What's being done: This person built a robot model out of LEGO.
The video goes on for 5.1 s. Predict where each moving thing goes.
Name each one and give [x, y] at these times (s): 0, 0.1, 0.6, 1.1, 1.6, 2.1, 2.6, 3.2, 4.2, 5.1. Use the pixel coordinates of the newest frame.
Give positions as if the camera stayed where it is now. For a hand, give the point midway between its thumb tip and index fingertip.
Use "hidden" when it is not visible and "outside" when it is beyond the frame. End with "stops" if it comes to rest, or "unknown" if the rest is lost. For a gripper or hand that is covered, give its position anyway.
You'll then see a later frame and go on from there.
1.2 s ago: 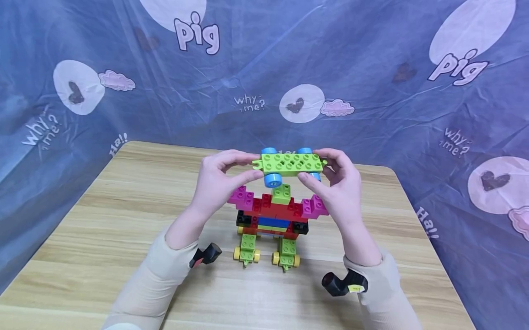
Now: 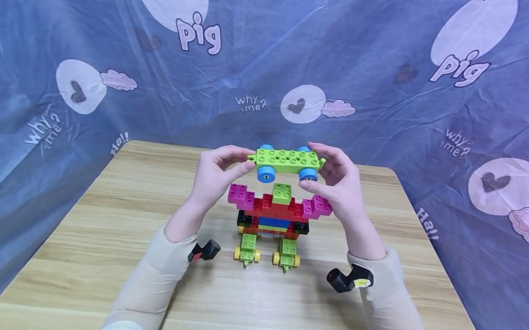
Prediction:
lime green LEGO car base with blue wheels: [287, 162] [287, 162] [287, 165] [287, 169] [284, 179] [283, 185] stops
left hand: [258, 159] [258, 160] [258, 161] [258, 166] [257, 175] [257, 182] stops
right hand: [312, 165] [312, 164] [309, 170] [308, 174] [307, 187] [305, 195] [306, 196] [306, 197] [307, 199] [304, 193]

